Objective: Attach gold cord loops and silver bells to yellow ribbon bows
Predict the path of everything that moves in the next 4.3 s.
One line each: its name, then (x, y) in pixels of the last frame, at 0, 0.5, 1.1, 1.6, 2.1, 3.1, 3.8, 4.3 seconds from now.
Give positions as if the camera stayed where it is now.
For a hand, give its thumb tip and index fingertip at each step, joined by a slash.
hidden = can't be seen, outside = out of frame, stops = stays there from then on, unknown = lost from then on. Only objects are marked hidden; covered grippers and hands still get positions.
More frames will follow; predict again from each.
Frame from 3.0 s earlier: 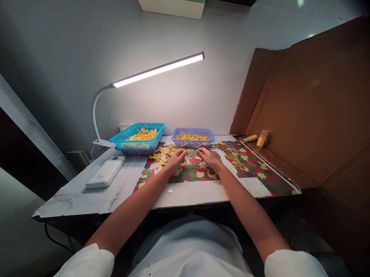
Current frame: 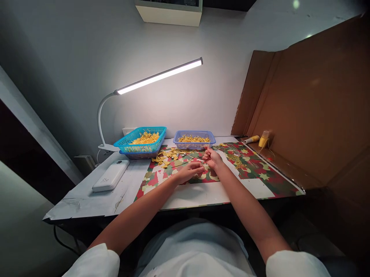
yellow ribbon bow: hidden hidden hidden (182, 161) (190, 160) stops
gold cord loop: (205, 158) (205, 152) (198, 156) (193, 156) (192, 158) hidden hidden hidden
left hand: (205, 167)/(203, 172) (178, 159)/(177, 162) (174, 159)/(174, 159) (185, 154)/(183, 155) (192, 160)/(189, 159) (188, 158)/(189, 151) stops
right hand: (206, 142)/(206, 148) (206, 143)/(208, 148) (198, 154)/(200, 159) (194, 155)/(195, 157) (192, 156)/(192, 158) (195, 160)/(192, 161) (194, 160)/(192, 162) (192, 159)/(193, 164)

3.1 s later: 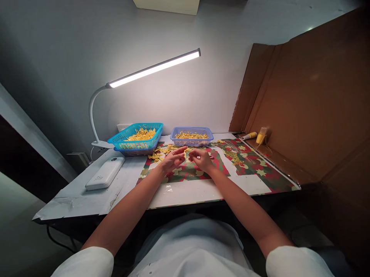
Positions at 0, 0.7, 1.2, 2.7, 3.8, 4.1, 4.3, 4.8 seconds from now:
gold cord loop: hidden hidden hidden hidden (201, 151) (195, 151) (193, 152) (187, 156)
left hand: (185, 155)/(186, 148) (185, 156)/(186, 148) (185, 158)/(187, 150) (190, 158)/(190, 148) (187, 160)/(190, 153) (182, 157)/(183, 152) (172, 156)/(171, 156) (185, 149)/(185, 150)
right hand: (192, 157)/(189, 158) (191, 157)/(189, 159) (189, 156)/(190, 161) (187, 156)/(186, 154) (218, 135)/(219, 136) (207, 140)/(208, 141) (201, 144)/(204, 144) (186, 154)/(190, 156)

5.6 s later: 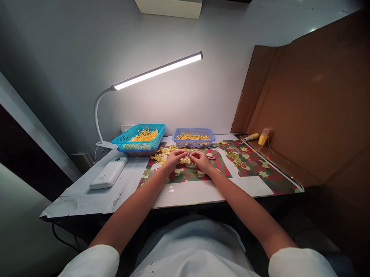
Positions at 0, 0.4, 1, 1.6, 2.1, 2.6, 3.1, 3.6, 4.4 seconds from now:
small silver bell: (188, 154) (190, 154) hidden hidden (191, 169) stops
gold cord loop: (189, 155) (190, 155) (192, 155) (194, 153) (193, 156) (191, 163) (192, 162) (191, 162) hidden
left hand: (189, 153)/(188, 153) (190, 154)/(189, 154) (185, 163)/(183, 162) (183, 159)/(181, 158) (189, 162)/(183, 159) (190, 159)/(186, 156) (190, 158)/(188, 157) (189, 156)/(185, 156) (187, 160)/(187, 161)
right hand: (188, 156)/(190, 158) (189, 155)/(189, 155) (201, 143)/(201, 145) (202, 142)/(202, 145) (194, 150)/(195, 152) (192, 159)/(194, 162) (194, 155)/(193, 157) (192, 154)/(193, 157) (190, 158)/(190, 161)

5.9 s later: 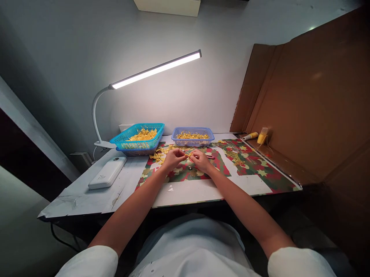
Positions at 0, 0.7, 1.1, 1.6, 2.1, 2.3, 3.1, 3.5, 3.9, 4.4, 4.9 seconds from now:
yellow ribbon bow: (189, 155) (189, 156) (189, 154) (190, 153) (191, 156) (190, 156) (191, 159) (191, 159) (192, 161) (191, 163) (191, 168)
gold cord loop: hidden hidden hidden hidden hidden hidden (204, 151) (202, 153) (203, 154) (204, 154) (194, 158)
left hand: (191, 157)/(184, 157) (191, 158)/(187, 159) (189, 155)/(186, 156) (188, 154)/(185, 156) (189, 156)/(187, 159) (189, 156)/(187, 159) (192, 161)/(190, 160) (189, 155)/(190, 155) (190, 157)/(191, 156) (193, 161)/(193, 162) (200, 179)/(194, 176)
right hand: (191, 157)/(195, 161) (191, 157)/(193, 161) (188, 157)/(193, 158) (188, 161)/(190, 151) (188, 158)/(193, 156) (191, 153)/(192, 157) (221, 135)/(223, 137) (216, 142)/(217, 143) (214, 142)/(217, 144) (216, 141)/(218, 143) (195, 137)/(195, 136)

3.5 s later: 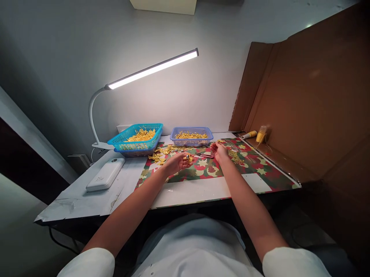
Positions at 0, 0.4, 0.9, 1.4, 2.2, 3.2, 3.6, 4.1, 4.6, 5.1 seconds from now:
yellow ribbon bow: (190, 159) (191, 161) (190, 163) (190, 168) (190, 174) stops
gold cord loop: (201, 152) (202, 154) (203, 154) (193, 157) (189, 167) stops
gold cord loop: hidden hidden hidden hidden (175, 146) (183, 146) (187, 150) (186, 152) (187, 152) (184, 154)
left hand: (188, 155)/(189, 155) (189, 157)/(190, 156) (192, 160)/(192, 162) (199, 179)/(193, 176) (169, 150)/(167, 154) (180, 146)/(177, 152) (184, 152)/(188, 154) (182, 148)/(184, 154) (181, 149)/(182, 156) (177, 151)/(175, 155)
right hand: (215, 142)/(216, 142) (213, 141)/(216, 143) (215, 141)/(217, 142) (194, 136)/(194, 136) (182, 154)/(178, 147) (187, 146)/(185, 151) (189, 150)/(190, 157) (192, 156)/(190, 158) (191, 155)/(191, 152) (189, 158)/(189, 157)

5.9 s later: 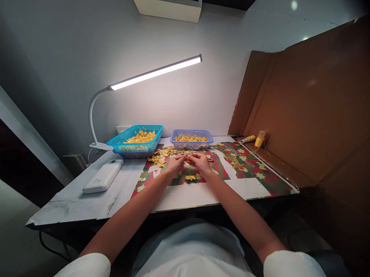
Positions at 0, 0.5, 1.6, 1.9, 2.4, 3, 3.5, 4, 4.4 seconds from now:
left hand: (189, 152)/(189, 160) (185, 150)/(188, 152) (189, 160)/(188, 158) (189, 159)/(188, 157) (186, 157)/(187, 155) (187, 160)/(185, 163) (184, 161)/(184, 164) stops
right hand: (186, 155)/(189, 157) (185, 156)/(188, 156) (188, 158)/(190, 157) (188, 157)/(190, 156) (188, 155)/(191, 156) (186, 157)/(187, 160) (186, 161)/(186, 161) (187, 162)/(186, 165) (188, 162)/(190, 165)

